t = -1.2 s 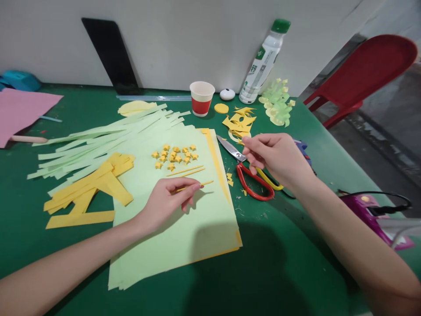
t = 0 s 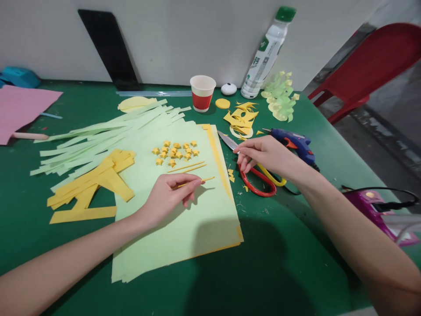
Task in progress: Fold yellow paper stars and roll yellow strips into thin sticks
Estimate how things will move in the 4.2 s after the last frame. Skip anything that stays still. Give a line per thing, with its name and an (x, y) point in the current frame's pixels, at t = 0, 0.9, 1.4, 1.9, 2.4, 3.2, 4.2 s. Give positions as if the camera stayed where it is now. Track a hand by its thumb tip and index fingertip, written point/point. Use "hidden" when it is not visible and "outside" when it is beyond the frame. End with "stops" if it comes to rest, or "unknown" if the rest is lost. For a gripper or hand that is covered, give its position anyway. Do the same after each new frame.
right hand: (233, 153)/(233, 157) (245, 160)/(248, 167) (239, 153)/(257, 161) (238, 151)/(232, 157) (236, 150)/(228, 152) (236, 154)/(242, 159) (252, 137)/(267, 141)

